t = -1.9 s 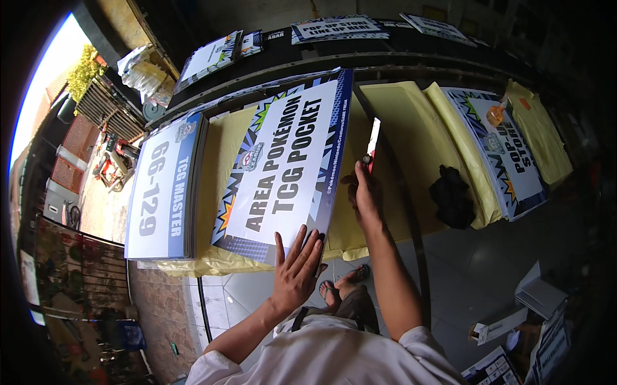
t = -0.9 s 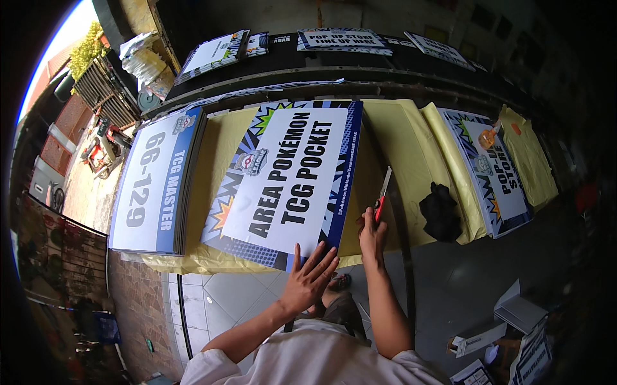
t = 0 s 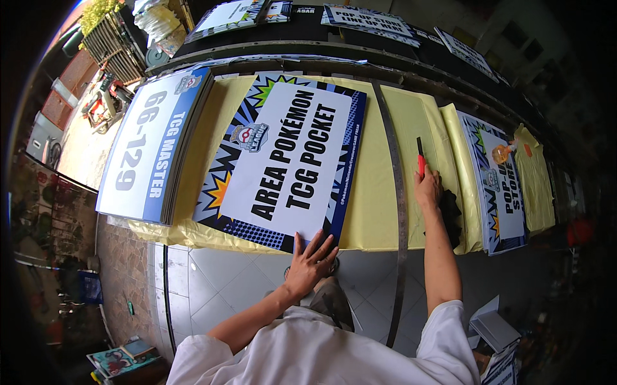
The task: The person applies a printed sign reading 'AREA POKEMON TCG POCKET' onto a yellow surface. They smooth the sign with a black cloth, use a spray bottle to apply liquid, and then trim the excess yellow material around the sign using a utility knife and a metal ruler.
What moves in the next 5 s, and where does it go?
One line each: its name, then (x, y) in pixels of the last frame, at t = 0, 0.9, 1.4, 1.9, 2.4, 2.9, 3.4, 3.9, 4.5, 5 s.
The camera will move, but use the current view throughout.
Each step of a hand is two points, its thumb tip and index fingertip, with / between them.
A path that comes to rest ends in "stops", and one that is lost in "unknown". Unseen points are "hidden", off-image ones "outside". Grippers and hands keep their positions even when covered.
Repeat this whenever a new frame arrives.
black cloth: (449, 218) (406, 201) (355, 164) (362, 100) (356, 227) (362, 98) (350, 246) (398, 272) (450, 196) (452, 204)
left hand: (328, 267)/(337, 249) (329, 151)/(330, 135) (332, 161)/(331, 143) (336, 159)/(336, 142) (333, 160)/(334, 142) (335, 160)/(336, 143) (333, 157)/(331, 135) (336, 157)/(334, 135) (333, 142)/(330, 126) (356, 206)/(357, 191)
right hand: (419, 174)/(430, 166) (399, 217)/(410, 216) (349, 176)/(359, 180) (359, 97)/(369, 98) (342, 247)/(355, 237) (358, 96)/(368, 98) (341, 263)/(352, 253) (413, 267)/(411, 269) (450, 198)/(462, 199) (416, 166)/(431, 158)

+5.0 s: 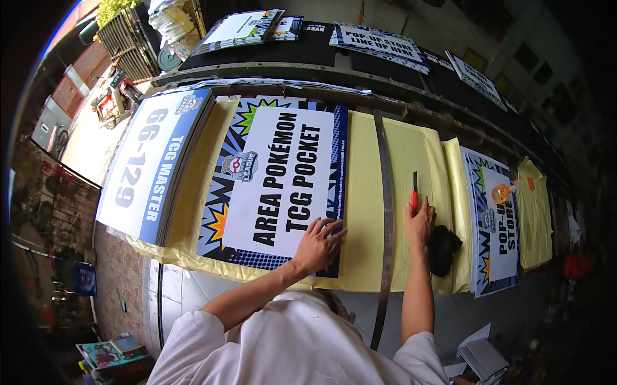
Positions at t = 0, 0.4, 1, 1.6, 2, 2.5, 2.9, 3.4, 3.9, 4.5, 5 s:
red utility knife: (415, 199) (420, 207) (408, 276) (411, 261) (415, 245) (416, 242) (419, 239) (411, 245) stops
long metal ruler: (389, 212) (389, 212) (389, 212) (389, 212) (389, 212) (389, 212) (389, 212) (389, 215) (386, 209) (341, 188) (343, 193)
left hand: (341, 245)/(344, 230) (312, 251)/(314, 237) (318, 275)/(324, 263) (344, 284)/(342, 254) (344, 281)/(342, 252) (309, 246)/(307, 232) (269, 234)/(266, 223) (324, 259)/(322, 228) (320, 247)/(320, 222) (321, 210)/(327, 185) (332, 191)/(340, 169)
right hand: (410, 204)/(427, 196) (416, 208)/(424, 203) (400, 274)/(400, 276) (407, 261)/(417, 255) (411, 244)/(419, 239) (411, 245)/(423, 236) (416, 241)/(429, 233) (381, 251)/(397, 239) (370, 275)/(383, 261) (325, 258)/(340, 246) (324, 255)/(339, 243)

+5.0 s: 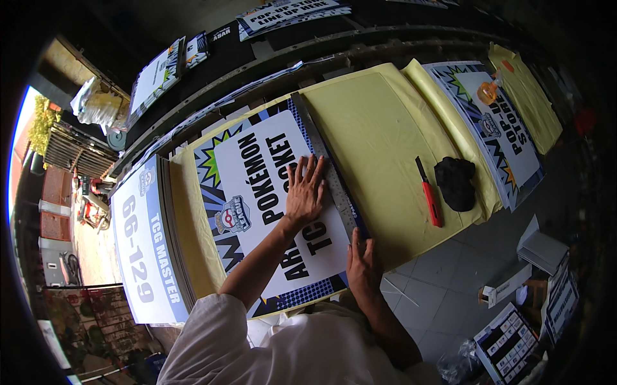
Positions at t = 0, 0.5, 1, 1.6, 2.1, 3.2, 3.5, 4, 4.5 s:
long metal ruler: (335, 185) (337, 187) (346, 201) (350, 201) (347, 204) (348, 204) (345, 199) (336, 185) (336, 183)
left hand: (324, 183)/(321, 157) (336, 189)/(324, 161) (334, 187)/(322, 159) (333, 186)/(321, 157) (335, 189)/(319, 156) (335, 190)/(320, 157) (335, 189)/(321, 159) (297, 116)/(286, 101) (307, 118)/(294, 101)
right hand: (350, 248)/(358, 229) (353, 256)/(367, 235) (370, 297)/(376, 278) (371, 290)/(375, 272) (363, 289)/(367, 270) (363, 290)/(369, 271) (364, 291)/(368, 272) (366, 294)/(369, 275) (368, 298)/(372, 280)

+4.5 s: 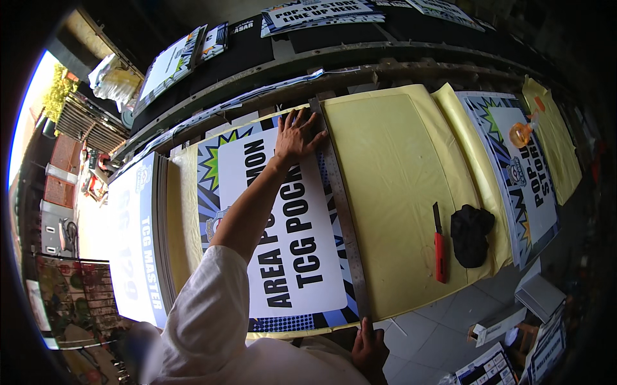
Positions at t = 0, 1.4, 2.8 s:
left hand: (325, 135)/(314, 113) (326, 138)/(314, 115) (331, 184)/(324, 120)
right hand: (357, 335)/(365, 318) (356, 337)/(365, 320) (430, 253)/(449, 240)

